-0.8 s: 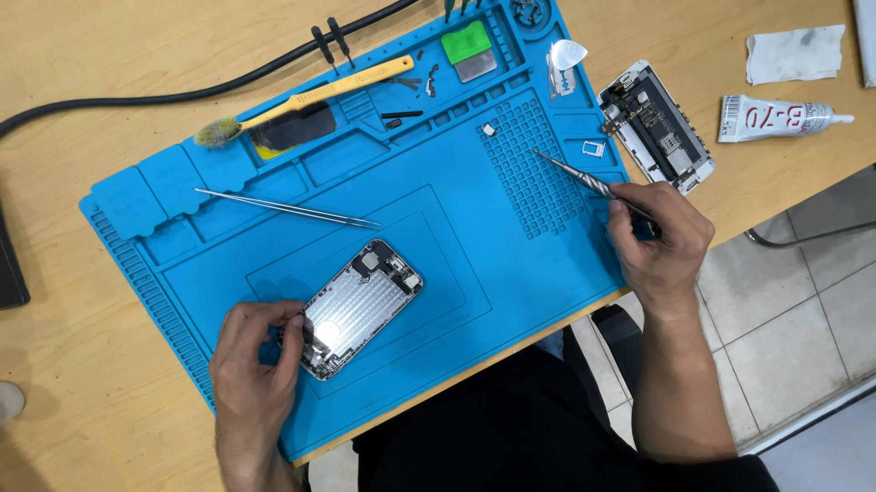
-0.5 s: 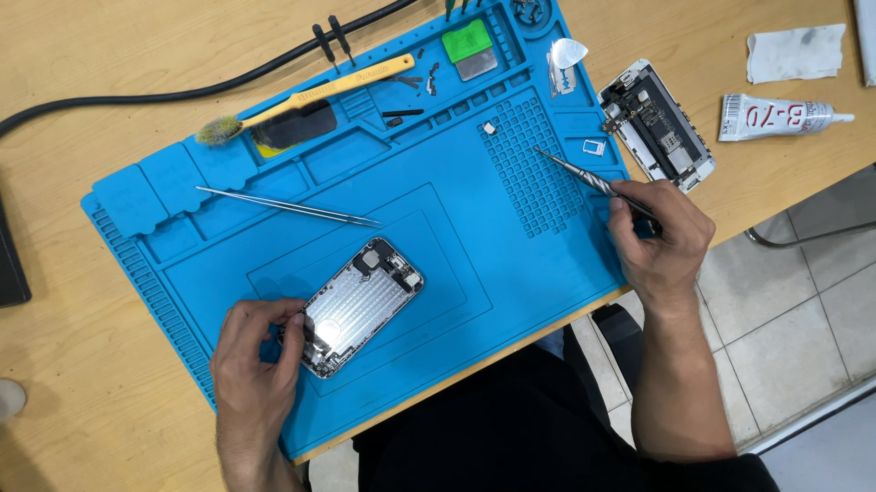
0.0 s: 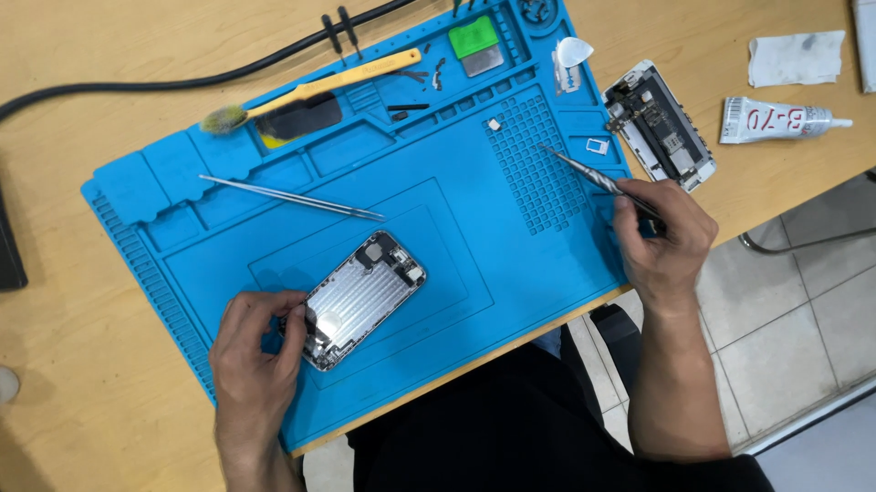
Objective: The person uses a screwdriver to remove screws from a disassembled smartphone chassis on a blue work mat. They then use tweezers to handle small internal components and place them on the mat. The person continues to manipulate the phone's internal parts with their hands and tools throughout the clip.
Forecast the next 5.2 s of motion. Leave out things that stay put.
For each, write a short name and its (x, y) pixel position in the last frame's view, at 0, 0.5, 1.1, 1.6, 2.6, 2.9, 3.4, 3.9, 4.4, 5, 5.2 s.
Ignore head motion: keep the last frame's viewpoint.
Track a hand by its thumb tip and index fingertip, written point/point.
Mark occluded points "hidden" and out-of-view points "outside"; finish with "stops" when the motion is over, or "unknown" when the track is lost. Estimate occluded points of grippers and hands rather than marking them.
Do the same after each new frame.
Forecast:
silver smartphone chassis: (360, 299) (339, 300) (337, 302) (324, 303) (318, 298) (317, 300) (313, 304) (311, 307) (316, 302) (354, 293) (352, 293)
precision screwdriver: (608, 184) (392, 311) (392, 300) (366, 313) (336, 312) (329, 316) (303, 329) (299, 328) (303, 320) (605, 195) (604, 191)
left hand: (296, 307)/(304, 299) (286, 313)/(284, 306) (353, 361)/(300, 316) (330, 359)/(285, 317) (318, 354)/(293, 326) (319, 355)/(290, 325) (319, 357)/(285, 326) (316, 358)/(283, 330) (317, 354)/(283, 327) (345, 352)/(309, 307) (343, 353)/(309, 306)
right hand: (621, 193)/(620, 185) (404, 316)/(405, 314) (407, 303)/(407, 303) (380, 318)/(384, 316) (347, 316)/(364, 319) (339, 324)/(348, 323) (358, 337)/(311, 330) (351, 330)/(317, 329) (352, 326)/(320, 321) (616, 198)/(620, 196) (615, 193)/(616, 190)

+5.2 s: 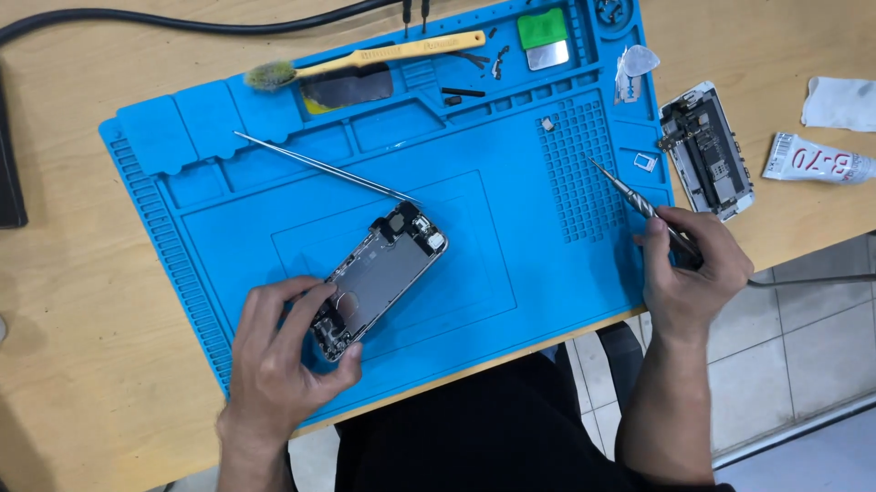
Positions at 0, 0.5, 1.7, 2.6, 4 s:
silver smartphone chassis: (376, 280) (375, 279) (299, 318) (349, 290) (331, 281)
precision screwdriver: (646, 209) (641, 206) (429, 376) (479, 311) (338, 305)
left hand: (361, 341)/(329, 288) (357, 340)/(329, 287) (327, 414)/(330, 393) (373, 364)/(310, 308) (331, 341)/(298, 286)
right hand: (658, 213)/(658, 210) (656, 210)/(656, 208) (467, 364)/(469, 347) (487, 328)/(508, 308) (350, 303)/(364, 313)

